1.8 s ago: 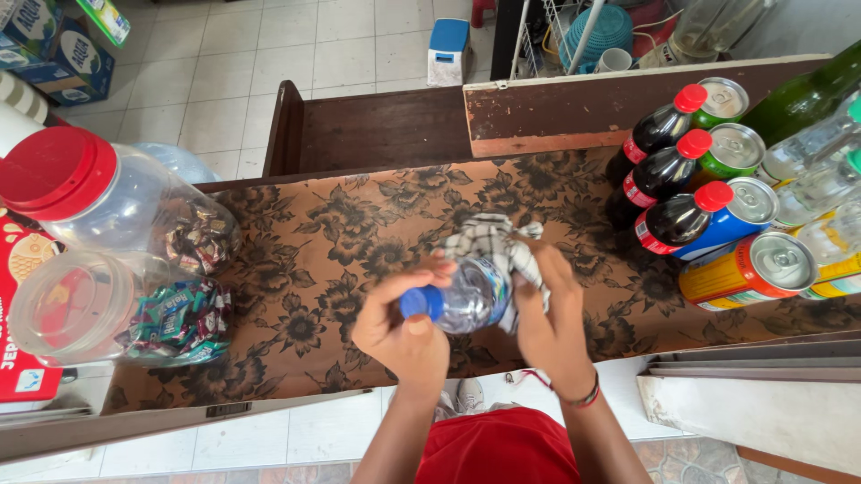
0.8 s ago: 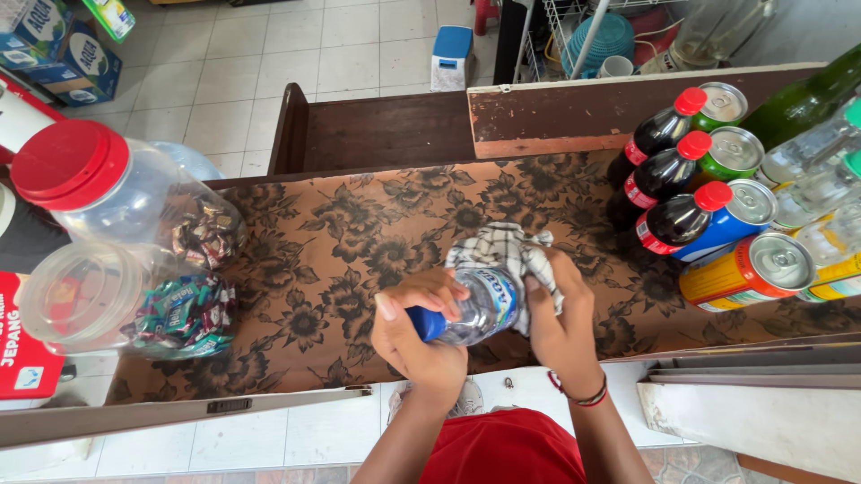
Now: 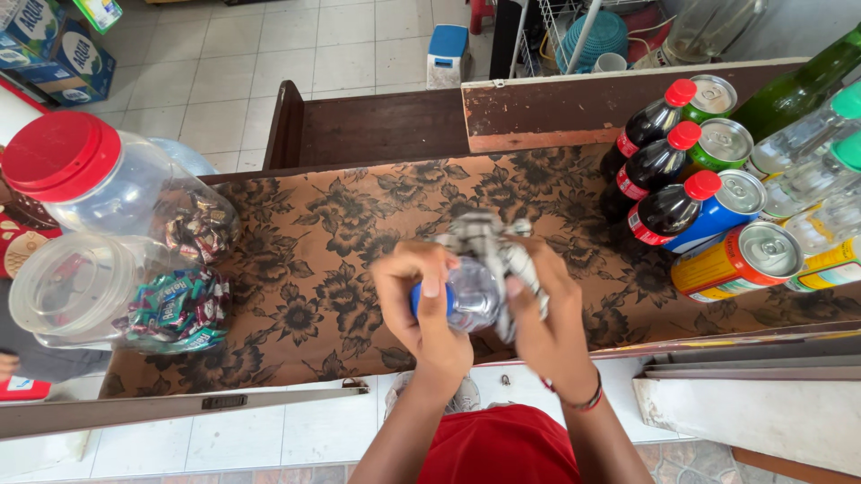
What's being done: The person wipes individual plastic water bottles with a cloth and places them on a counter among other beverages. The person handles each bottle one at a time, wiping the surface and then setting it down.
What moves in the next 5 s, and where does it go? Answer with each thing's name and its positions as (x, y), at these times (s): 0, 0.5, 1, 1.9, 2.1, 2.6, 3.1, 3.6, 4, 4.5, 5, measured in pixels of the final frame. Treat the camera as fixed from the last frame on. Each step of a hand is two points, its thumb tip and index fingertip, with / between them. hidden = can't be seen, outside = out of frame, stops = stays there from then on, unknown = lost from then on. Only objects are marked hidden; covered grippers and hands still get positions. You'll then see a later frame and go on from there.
small blue-capped water bottle: (471, 293) (486, 293) (449, 289) (424, 280) (409, 278) (403, 285) (409, 270) (413, 276) (402, 268) (407, 277) (447, 300)
black and white checkered cloth: (495, 255) (532, 262) (454, 254) (426, 255) (468, 254) (411, 255) (408, 238) (470, 245) (410, 243) (425, 250) (543, 292)
left hand: (435, 276)/(436, 274) (411, 270)/(420, 273) (428, 277)/(433, 269) (337, 250)/(348, 231) (358, 248)/(365, 227) (356, 265)/(348, 240) (381, 255)/(363, 245) (376, 258)/(357, 230) (382, 267)/(346, 256) (370, 265)/(381, 259) (391, 281)/(384, 274)
right hand: (514, 278)/(507, 245) (538, 266)/(535, 276) (486, 305)/(495, 240) (418, 302)/(410, 259) (483, 273)/(489, 231) (396, 312)/(409, 264) (414, 285)/(422, 245) (480, 268)/(485, 247) (413, 290)/(427, 253) (415, 317)/(439, 264) (563, 314)/(554, 304)

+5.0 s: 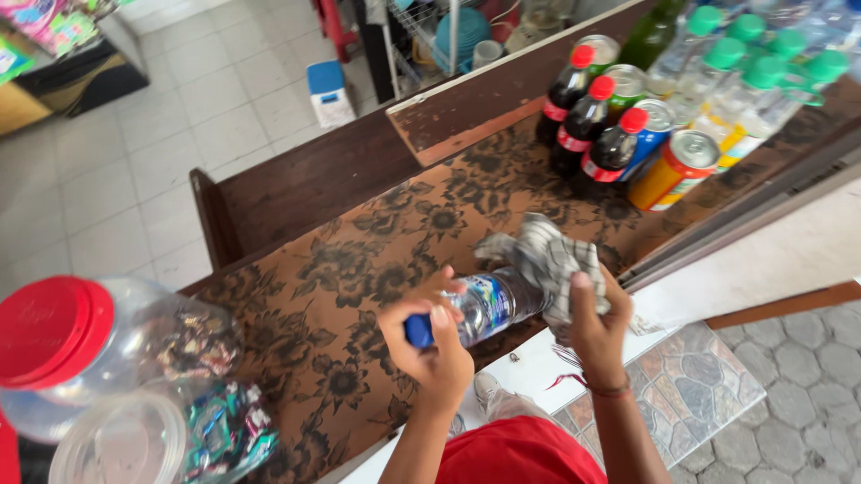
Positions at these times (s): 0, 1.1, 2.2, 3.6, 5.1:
small blue-capped water bottle: (482, 305) outside outside outside outside
black and white checkered cloth: (552, 266) hidden outside outside outside
left hand: (438, 306)/(427, 303) outside outside outside outside
right hand: (577, 277)/(564, 273) (819, 285)/(821, 230) outside outside outside

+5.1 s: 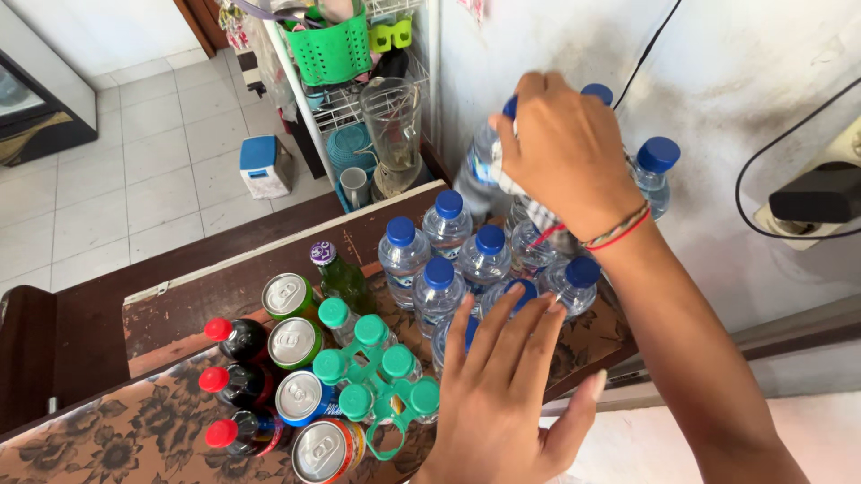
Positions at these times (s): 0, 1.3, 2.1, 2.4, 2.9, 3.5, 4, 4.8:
small blue-capped water bottle: (487, 164) outside outside outside outside outside outside outside
black and white checkered cloth: (535, 204) outside outside outside outside outside outside outside
left hand: (587, 384)/(551, 308) outside outside outside outside outside outside outside
right hand: (496, 122)/(530, 107) outside outside outside outside outside outside outside

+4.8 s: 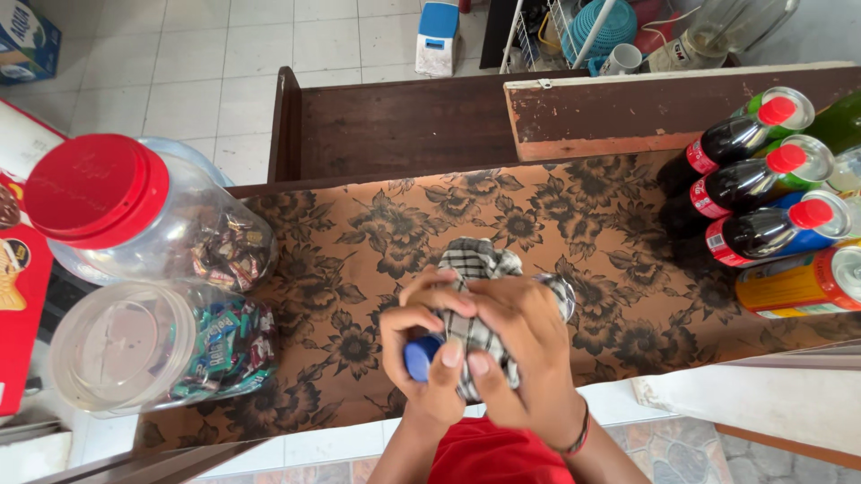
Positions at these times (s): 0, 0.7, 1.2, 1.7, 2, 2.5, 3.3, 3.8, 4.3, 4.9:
black and white checkered cloth: (482, 298) (507, 291) (525, 291) (540, 287) (534, 294) (546, 296) (536, 291) (533, 297) (505, 285) (546, 286)
left hand: (456, 337)/(440, 321) (454, 315)/(423, 296) (401, 301)/(400, 291) (442, 301)/(437, 269) (440, 290)/(414, 262) (449, 339)/(415, 305) (458, 332)/(425, 310) (433, 314)/(426, 293) (388, 305)/(408, 311) (363, 301)/(418, 286)
right hand: (479, 350)/(477, 297) (507, 314)/(504, 269) (503, 321)/(511, 282) (535, 300)/(532, 268) (521, 300)/(517, 266) (547, 304)/(545, 272) (540, 299)/(534, 271) (535, 321)/(533, 281) (480, 332)/(493, 283) (547, 279)/(542, 262)

